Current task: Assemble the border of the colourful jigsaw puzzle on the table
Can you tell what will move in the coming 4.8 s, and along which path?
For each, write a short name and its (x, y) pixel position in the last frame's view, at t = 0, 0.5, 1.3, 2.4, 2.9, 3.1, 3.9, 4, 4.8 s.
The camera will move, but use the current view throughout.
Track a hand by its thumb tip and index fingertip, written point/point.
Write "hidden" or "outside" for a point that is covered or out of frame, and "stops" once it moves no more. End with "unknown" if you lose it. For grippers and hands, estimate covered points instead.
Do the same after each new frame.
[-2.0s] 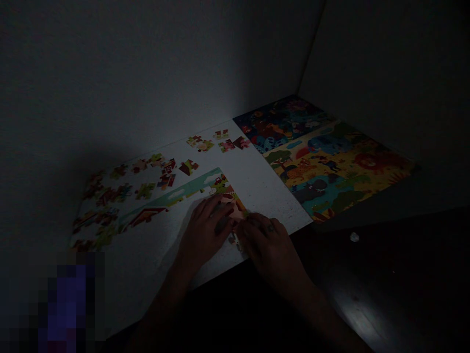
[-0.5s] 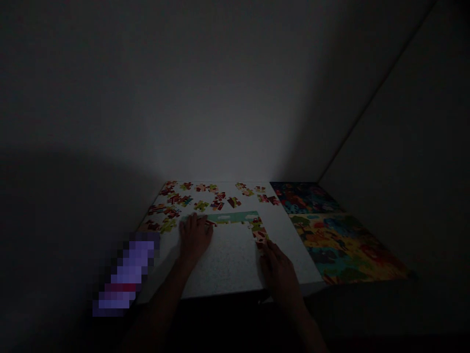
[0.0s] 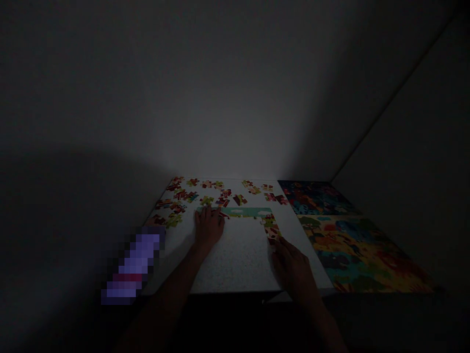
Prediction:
jigsaw piece with fence pattern: (267, 187) (267, 187) (267, 187) (267, 185) (267, 185) (266, 184) (257, 208) (255, 209) (253, 215)
left hand: (220, 217)/(219, 208) (224, 208)/(222, 200) (234, 205)/(235, 202) (232, 205)/(234, 203) (233, 204)/(234, 203) (232, 204)/(234, 203) (233, 205)/(235, 202) (234, 204)/(235, 200) (250, 222)/(254, 208)
right hand: (276, 254)/(272, 241) (282, 240)/(276, 234) (283, 194)/(279, 193) (266, 189)/(269, 187) (267, 188)/(272, 185) (270, 184)/(273, 184) (260, 203)/(259, 202) (259, 205)/(258, 204) (256, 209)/(257, 207)

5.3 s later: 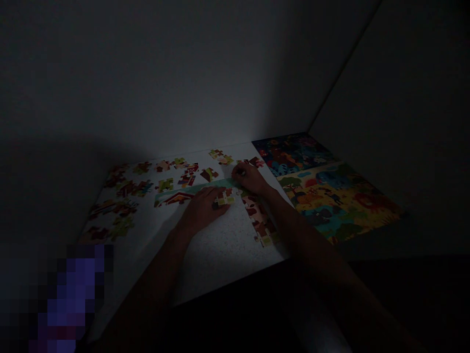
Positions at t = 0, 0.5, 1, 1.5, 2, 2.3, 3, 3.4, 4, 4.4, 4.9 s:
jigsaw piece with fence pattern: (225, 197) (237, 219) (248, 242) (253, 243) (253, 239) (254, 240) hidden hidden hidden (249, 243) (249, 243)
left hand: (226, 205)/(226, 190) (239, 229)/(239, 210) (249, 251)/(248, 230) (252, 251)/(256, 234) (251, 251)/(255, 232) (252, 252)/(255, 234) (252, 255)/(256, 240) (250, 256)/(256, 241) (248, 254)/(257, 244) (242, 246)/(251, 230) (208, 186)/(209, 179)
right hand: (234, 177)/(233, 176) (229, 178)/(231, 176) (230, 178)/(231, 176) (230, 177)/(230, 176) (230, 178)/(231, 176) (230, 178)/(231, 176) (250, 207)/(244, 202) (252, 211)/(244, 203) (255, 184)/(248, 184) (251, 161)/(246, 158) (242, 163)/(242, 162)

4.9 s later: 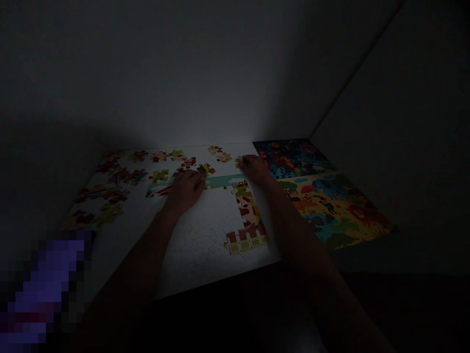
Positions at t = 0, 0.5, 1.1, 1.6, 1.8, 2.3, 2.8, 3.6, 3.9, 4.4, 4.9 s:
yellow-green jigsaw edge piece: (215, 150) (215, 150) (215, 150) (215, 150) (215, 150) (215, 150) (215, 150) (214, 152) (214, 151) (205, 151) (204, 178)
left hand: (203, 181)/(205, 174) (197, 178)/(201, 173) (185, 174)/(191, 167) (170, 179)/(176, 169) (171, 178)/(175, 169) (182, 174)/(177, 171) (167, 177)/(168, 171) (177, 178)/(173, 172) (177, 178)/(173, 173) (181, 176)/(175, 168) (201, 187)/(201, 165)
right hand: (240, 162)/(240, 161) (260, 158)/(253, 152) (251, 162)/(247, 159) (241, 163)/(240, 162) (239, 164)/(238, 163) (238, 167)/(236, 165) (238, 165)/(238, 166) (210, 155)/(222, 152) (213, 155)/(221, 151) (203, 150)/(211, 149) (202, 170)/(209, 168)

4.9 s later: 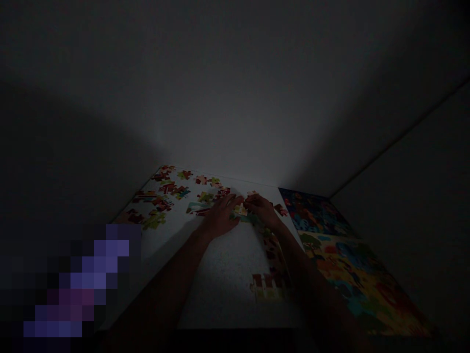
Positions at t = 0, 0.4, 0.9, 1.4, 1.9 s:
yellow-green jigsaw edge piece: (240, 210) (243, 217) (242, 268) (250, 285) (250, 287)
left hand: (236, 217)/(242, 198) (241, 224)/(246, 205) (239, 276)/(244, 250) (246, 298)/(252, 275) (246, 299)/(254, 279)
right hand: (244, 203)/(248, 202) (249, 210)/(249, 211) (260, 206)/(257, 206) stops

